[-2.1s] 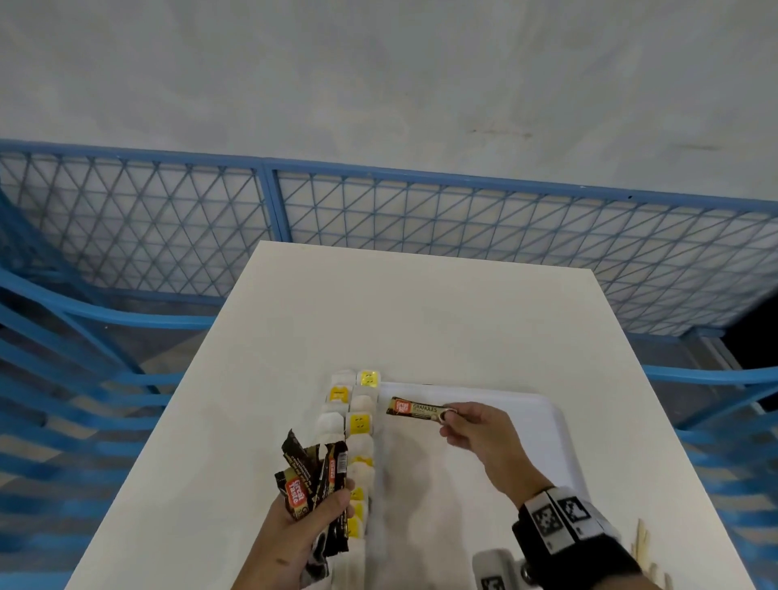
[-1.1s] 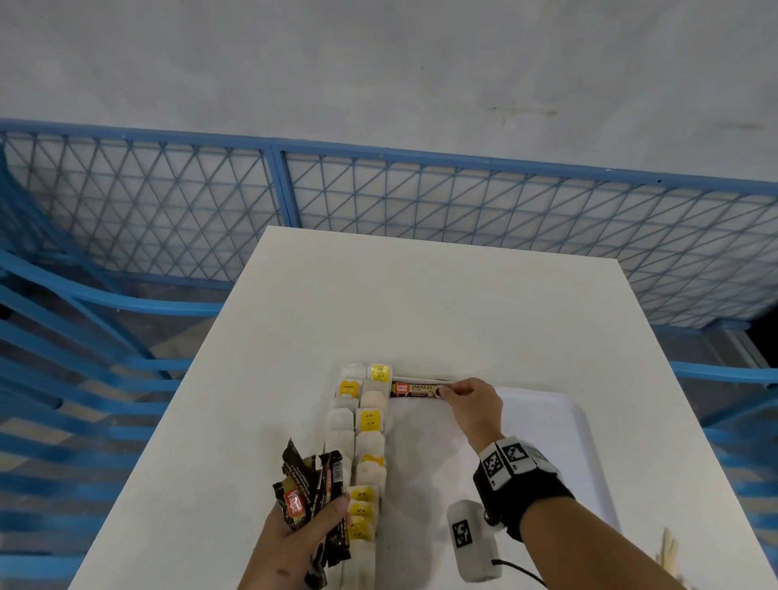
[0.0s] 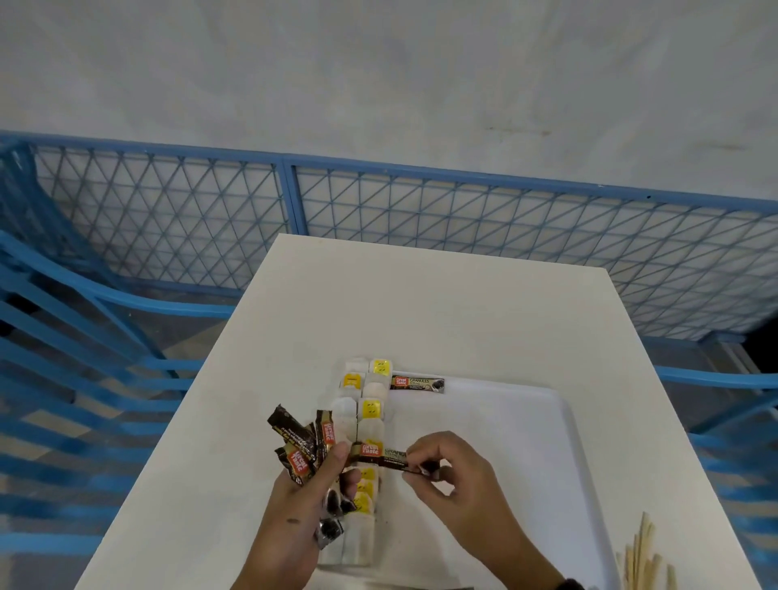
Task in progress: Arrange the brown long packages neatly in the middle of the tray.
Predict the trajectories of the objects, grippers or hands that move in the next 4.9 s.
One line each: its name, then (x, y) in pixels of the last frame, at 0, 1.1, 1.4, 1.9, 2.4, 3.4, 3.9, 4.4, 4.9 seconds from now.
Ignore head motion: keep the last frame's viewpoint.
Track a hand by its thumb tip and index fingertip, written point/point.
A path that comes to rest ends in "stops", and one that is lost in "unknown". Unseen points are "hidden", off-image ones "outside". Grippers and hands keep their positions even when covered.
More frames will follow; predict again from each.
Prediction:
brown long coffee sachet: (391, 459) (427, 406) (416, 398) stops
brown long coffee sachet: hidden hidden hidden hidden (367, 450) (392, 510) (376, 447) (420, 422) (414, 409)
bunch of brown long sachets: (314, 462) (314, 462) (312, 465) (323, 461) (337, 460) (333, 457) (302, 453) (306, 464) (309, 464)
left hand: (346, 447)/(356, 451) (344, 454)/(347, 465) (343, 458)/(343, 471) (355, 456)/(352, 461) (388, 463)/(368, 453) (377, 447)/(369, 451) (336, 445)/(334, 447) (337, 458)/(330, 460) (343, 463)/(337, 469)
right hand: (408, 478)/(410, 469) (451, 414)/(452, 412) (436, 396)/(441, 398) (434, 393)/(445, 392) (372, 423)/(368, 429) (365, 471)/(368, 429) (410, 448)/(396, 452) (450, 421)/(447, 424) (440, 409)/(443, 413)

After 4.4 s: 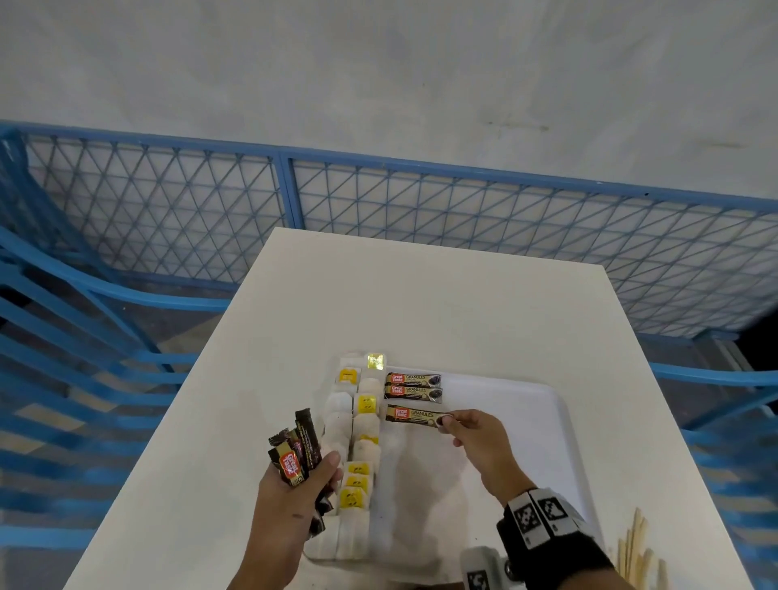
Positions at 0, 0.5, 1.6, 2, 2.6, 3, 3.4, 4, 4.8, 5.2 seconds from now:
brown long coffee sachet: hidden hidden (380, 461) (392, 474) (420, 430) (409, 420) stops
brown long coffee sachet: hidden hidden hidden hidden hidden hidden hidden (343, 479) (368, 467) (415, 439)
bunch of brown long sachets: (300, 459) (303, 460) (333, 479) (318, 473) (294, 487) (299, 487) (311, 488) (319, 479) (306, 485) (290, 489)
left hand: (331, 453)/(325, 455) (338, 458)/(331, 464) (361, 461)/(371, 467) (361, 474)/(356, 460) (319, 463)/(331, 478) (319, 467)/(329, 472) (333, 465)/(342, 470) (355, 475)/(359, 467) (338, 465)/(345, 482) (319, 464)/(318, 483)
right hand: (445, 417)/(442, 420) (436, 404)/(438, 408) (379, 457)/(373, 457) (399, 478)/(389, 467) (442, 436)/(442, 430) (427, 422)/(434, 420) (429, 415)/(440, 409) (337, 509)/(350, 471) (400, 461)/(390, 457) (447, 442)/(442, 441)

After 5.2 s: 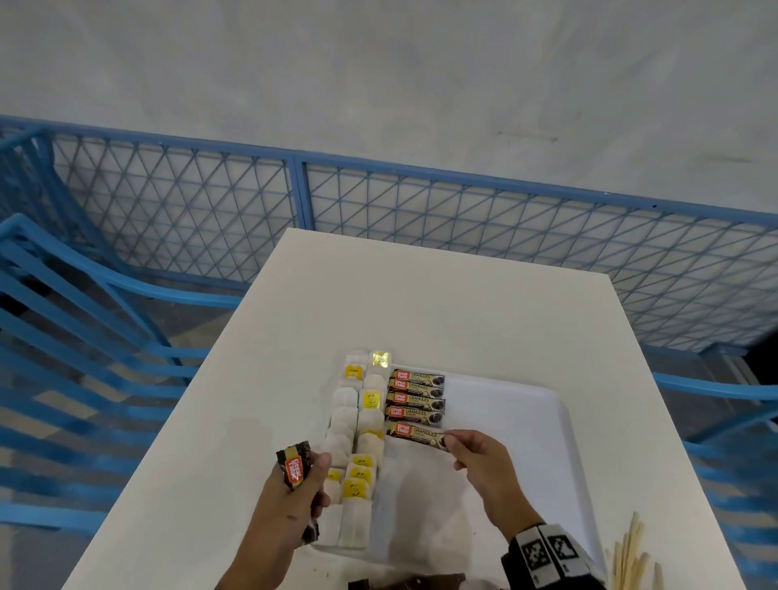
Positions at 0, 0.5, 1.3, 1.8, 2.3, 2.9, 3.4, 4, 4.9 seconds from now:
brown long coffee sachet: hidden hidden (348, 467) (408, 458) (420, 468) (415, 461) (410, 445) stops
brown long coffee sachet: hidden hidden (308, 491) (302, 503) (285, 518) (281, 524) (335, 509) (396, 479) (408, 466)
left hand: (326, 451)/(324, 470) (328, 475)/(340, 461) (339, 472)/(353, 449) (330, 477)/(342, 475) (306, 503)/(292, 480) (298, 496)/(285, 486) (339, 492)/(342, 492) (364, 544)/(355, 522) outside/(356, 584)
right hand: (449, 438)/(444, 438) (436, 428)/(442, 428) (368, 480)/(364, 486) (424, 445)/(423, 444) (404, 443)/(408, 408) (420, 462)/(415, 449) (414, 444)/(410, 435) (417, 487)/(413, 479) (411, 489)/(416, 481)

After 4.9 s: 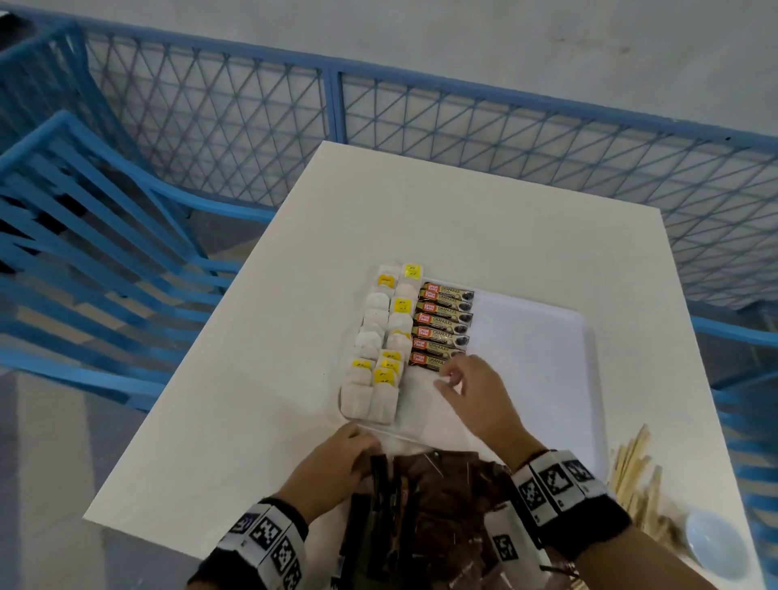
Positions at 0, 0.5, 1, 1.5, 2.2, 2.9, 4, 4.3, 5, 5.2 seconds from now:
brown long coffee sachet: hidden hidden hidden hidden hidden hidden (401, 432) (424, 425) (420, 410) (413, 412)
bunch of brown long sachets: (377, 517) (343, 558) (342, 535) (398, 514) (412, 485) (444, 417) (409, 389) (427, 396) (406, 376) (392, 372)
left hand: (369, 458)/(382, 450) (364, 501)/(349, 491) (354, 481)/(354, 465) (379, 496)/(385, 485) (391, 498)/(372, 466) (411, 394)/(419, 373) (395, 387)/(387, 368) (406, 388)/(400, 349) (402, 407)/(394, 390) (387, 404)/(384, 398)
right hand: (437, 379)/(442, 374) (393, 514)/(386, 519) (416, 463)/(395, 449) (492, 442)/(487, 444) (501, 426)/(512, 417) (405, 401)/(406, 389) (432, 402)/(429, 398) (420, 412)/(421, 398) (446, 406)/(444, 407) (442, 407)/(439, 409)

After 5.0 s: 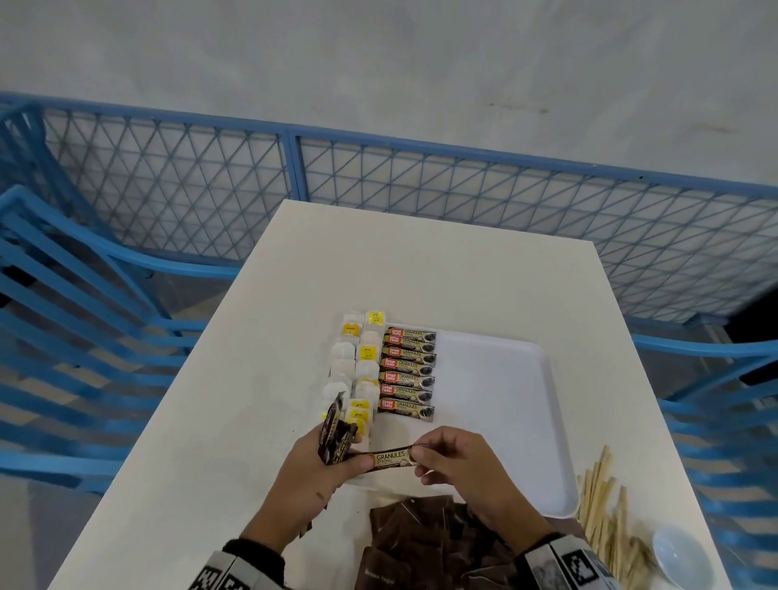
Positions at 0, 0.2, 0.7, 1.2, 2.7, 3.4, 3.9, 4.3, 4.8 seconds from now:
brown long coffee sachet: (387, 459) (381, 462) (408, 427) (403, 422) stops
brown long coffee sachet: hidden hidden hidden hidden hidden (353, 459) (372, 440) (383, 451) (407, 457)
bunch of brown long sachets: (336, 440) (328, 442) (311, 453) (329, 457) (308, 460) (322, 460) (316, 463) (315, 465) (309, 468)
left hand: (370, 458)/(361, 441) (356, 456)/(352, 450) (340, 426)/(339, 436) (344, 442)/(353, 438) (322, 431)/(325, 433) (350, 438)/(355, 422) (354, 441)/(355, 424) (348, 447)/(348, 452) (322, 446)/(328, 439)
right hand: (414, 451)/(412, 452) (411, 453)/(407, 455) (432, 425)/(439, 426) (429, 416)/(438, 418) (435, 444)/(435, 440) (393, 418)/(401, 435) (381, 451)/(386, 450) (407, 451)/(400, 451) (428, 458)/(437, 452)

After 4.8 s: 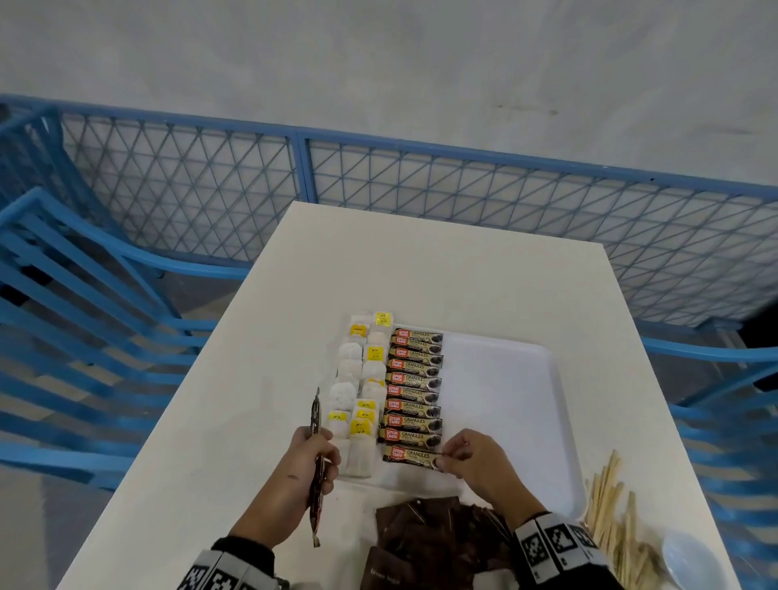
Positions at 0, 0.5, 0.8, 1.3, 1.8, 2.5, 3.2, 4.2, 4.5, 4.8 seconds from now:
brown long coffee sachet: hidden (348, 444) (378, 449) (393, 457) (408, 466) hidden hidden (404, 464) stops
brown long coffee sachet: hidden hidden hidden (318, 500) (322, 485) (399, 464) (404, 471) (404, 480) stops
bunch of brown long sachets: (316, 467) (340, 476) hidden hidden hidden hidden hidden hidden hidden hidden
brown square sugar packet: hidden hidden hidden hidden hidden hidden hidden hidden (383, 559) (366, 535)
left hand: (329, 445)/(335, 438) (357, 453)/(370, 446) (384, 463)/(391, 441) (366, 456)/(374, 450) (324, 456)/(343, 435) (370, 471)/(374, 472) (404, 486)/(399, 459) (372, 560)/(378, 551) (375, 562)/(366, 554) (368, 533)/(356, 528)
right hand: (435, 459)/(443, 453) (407, 425)/(416, 429) (382, 433)/(380, 431) (415, 460)/(414, 450) (423, 467)/(423, 458) (413, 471)/(407, 464) (408, 479)/(403, 467) (413, 475)/(411, 463) (457, 484)/(455, 481) outside/(436, 512)

